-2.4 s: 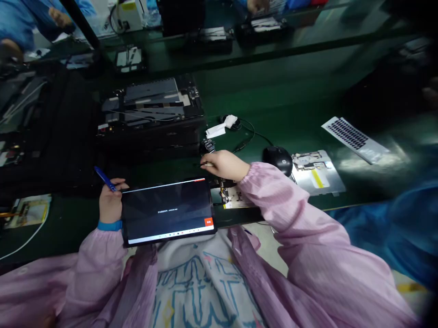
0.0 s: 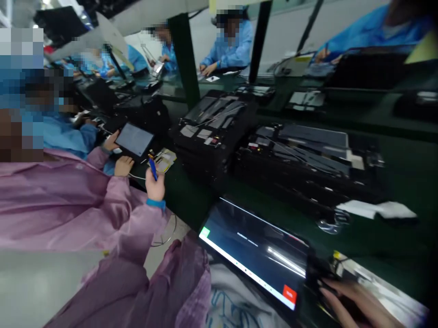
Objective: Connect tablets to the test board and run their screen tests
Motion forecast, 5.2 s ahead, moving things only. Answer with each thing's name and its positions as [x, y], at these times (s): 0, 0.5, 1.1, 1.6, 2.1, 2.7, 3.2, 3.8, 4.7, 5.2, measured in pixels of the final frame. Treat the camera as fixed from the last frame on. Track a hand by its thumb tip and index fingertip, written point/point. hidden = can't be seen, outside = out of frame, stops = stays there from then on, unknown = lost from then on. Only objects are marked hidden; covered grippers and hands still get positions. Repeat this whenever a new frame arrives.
black tablet: [255, 253] [255, 253] [255, 232] [254, 232] [260, 235] [257, 238] [255, 237] stops
blue pen: [153, 169] [146, 159] [221, 181] [217, 176] [222, 179] [222, 183] stops
black cable: hidden hidden outside outside [435, 260] [406, 253] [394, 251] [392, 250] [397, 251] [397, 250]
left hand: [169, 171]/[169, 170] [168, 162]/[173, 165] [225, 188]/[222, 185] [222, 184]/[220, 183] [230, 185]/[226, 183] [230, 189]/[228, 189] [230, 189]/[231, 189] stops
right hand: [329, 300]/[323, 288] [329, 293]/[325, 285] [332, 278]/[330, 272] [337, 280]/[329, 273] [335, 281]/[329, 275] [326, 278]/[320, 273] [321, 277]/[316, 272] [320, 277]/[316, 272] [322, 275]/[316, 273] [320, 274]/[314, 269]

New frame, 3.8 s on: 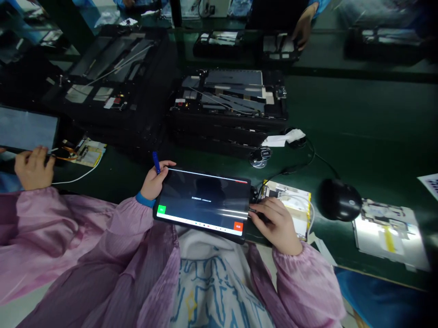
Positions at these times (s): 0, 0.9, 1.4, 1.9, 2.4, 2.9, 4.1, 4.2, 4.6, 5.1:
black cable: [287, 170] [289, 170] [289, 169] [293, 167] [295, 167] [301, 164] [296, 176] stops
right hand: [251, 211]/[248, 209] [252, 209]/[248, 209] [251, 208]/[247, 207] [251, 207]/[247, 204] [253, 207]/[250, 204] [283, 202]/[272, 197] [259, 204]/[261, 202] [260, 203]/[263, 202] [259, 205]/[264, 203] [256, 204]/[262, 204]

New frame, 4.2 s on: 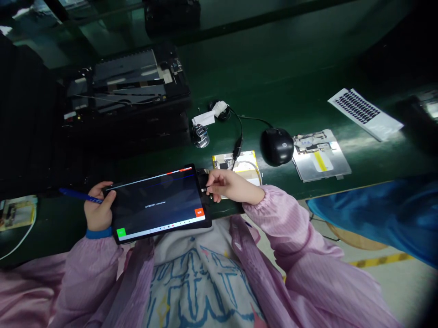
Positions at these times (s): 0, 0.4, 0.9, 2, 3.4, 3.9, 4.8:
black tablet: [158, 206] [159, 205] [159, 205] [159, 208] [159, 212] [157, 213] [156, 215]
blue pen: [81, 196] [81, 196] [81, 196] [86, 199] [88, 199] [93, 199] [100, 196]
white cable: [250, 164] [251, 164] [250, 164] [246, 168] [242, 171] stops
left hand: [117, 190]/[111, 184] [116, 191]/[111, 184] [117, 190]/[111, 185] [111, 192]/[114, 187] [104, 197]/[116, 190] [101, 198]/[117, 190] [108, 197]/[121, 190]
right hand: [204, 192]/[210, 188] [204, 193]/[211, 188] [203, 194]/[210, 190] [194, 199]/[206, 196] [134, 282]/[116, 250] [173, 239]/[166, 221] [179, 237]/[175, 231]

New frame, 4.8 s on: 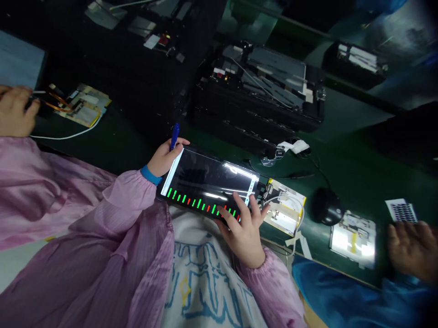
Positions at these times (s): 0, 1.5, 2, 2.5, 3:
black tablet: [209, 186] hidden [216, 177] stops
blue pen: [174, 138] hidden [167, 130] [167, 133] [166, 134]
white cable: [296, 202] [275, 199] [277, 204] [293, 182] [292, 177]
right hand: [217, 217]/[219, 210] [288, 194]/[283, 193] [290, 197]/[281, 194] [307, 188]/[304, 186] [302, 186]/[300, 183]

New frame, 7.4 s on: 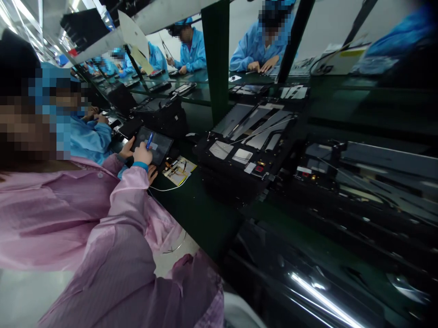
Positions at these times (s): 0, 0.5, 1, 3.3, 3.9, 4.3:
black tablet: [301, 287] [301, 287] hidden [290, 274] [289, 291] [304, 287]
blue pen: [149, 141] [195, 200] hidden [234, 208] [202, 235] [218, 243]
left hand: [152, 151]/[151, 146] [199, 205]/[203, 207] unknown

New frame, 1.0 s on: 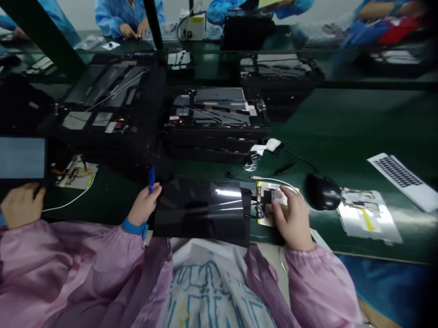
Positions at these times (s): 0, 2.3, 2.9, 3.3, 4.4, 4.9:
black tablet: hidden [195, 207] [185, 219] [200, 209] [210, 207] [211, 203]
blue pen: hidden [138, 186] [93, 231] [113, 226] [163, 214] [199, 220]
right hand: [271, 201]/[275, 186] [269, 200]/[264, 202] [266, 224]/[257, 201] [262, 227]/[255, 210] [220, 223]/[216, 203] [273, 188]/[267, 194]

